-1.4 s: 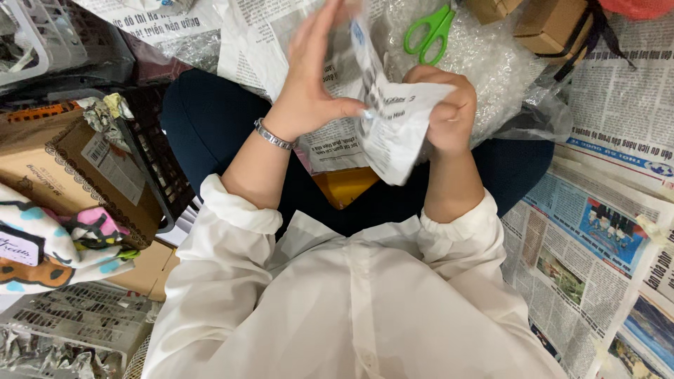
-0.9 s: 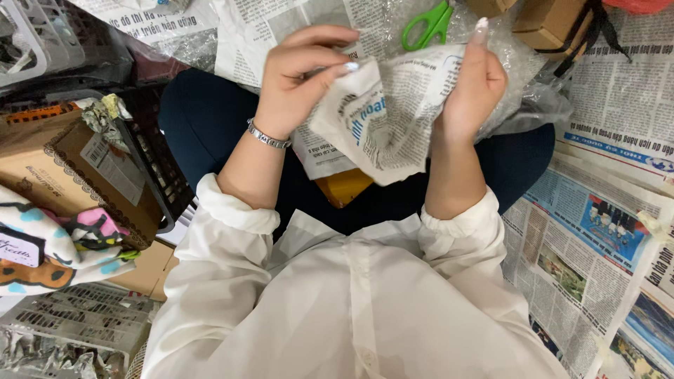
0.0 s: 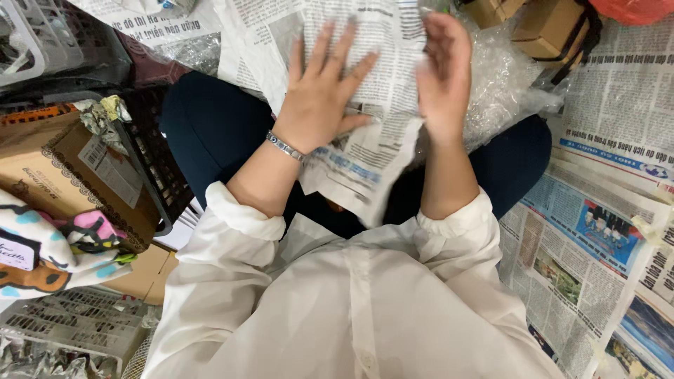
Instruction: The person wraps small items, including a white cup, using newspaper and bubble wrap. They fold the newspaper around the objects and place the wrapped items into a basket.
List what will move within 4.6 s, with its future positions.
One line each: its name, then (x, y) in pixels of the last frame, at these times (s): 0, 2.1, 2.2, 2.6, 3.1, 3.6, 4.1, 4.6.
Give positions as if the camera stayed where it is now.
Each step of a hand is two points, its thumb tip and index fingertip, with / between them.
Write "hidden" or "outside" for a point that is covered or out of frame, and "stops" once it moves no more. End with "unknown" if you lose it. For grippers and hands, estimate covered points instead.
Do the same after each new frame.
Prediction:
newspaper sheet with blue headline: (366, 105) (350, 61) (350, 61) (350, 61) (350, 61) (350, 61) (359, 99) (364, 108)
small white cup: hidden hidden hidden hidden hidden (264, 22) (356, 64) (366, 90)
right hand: (423, 58)/(437, 21) (365, 121)/(361, 60) (364, 120)/(361, 60) (364, 118)/(363, 60) (363, 118)/(363, 60) (366, 121)/(365, 63) (418, 96)/(436, 85) (409, 127)/(442, 97)

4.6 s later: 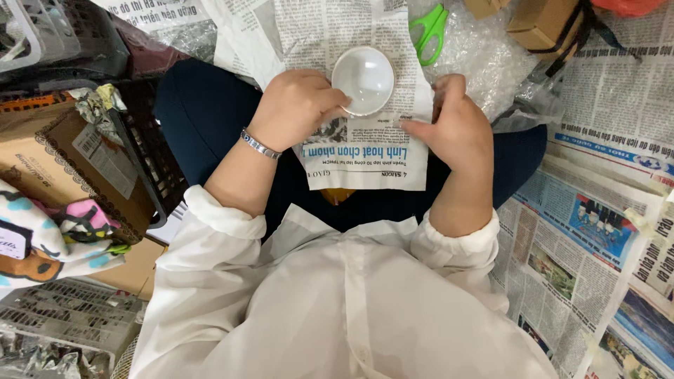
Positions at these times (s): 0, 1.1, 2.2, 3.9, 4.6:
newspaper sheet with blue headline: (360, 100) (363, 84) (358, 69) (359, 42) (352, 39)
small white cup: (362, 81) (363, 53) (372, 45) (373, 47) (385, 37)
left hand: (343, 114)/(343, 103) (349, 91)/(345, 76) (328, 109)/(338, 65) (348, 25)/outside (326, 45)/(321, 70)
right hand: (405, 121)/(439, 90) (396, 130)/(389, 119) (372, 96)/(378, 82) (355, 95)/(365, 75) (365, 83)/(374, 67)

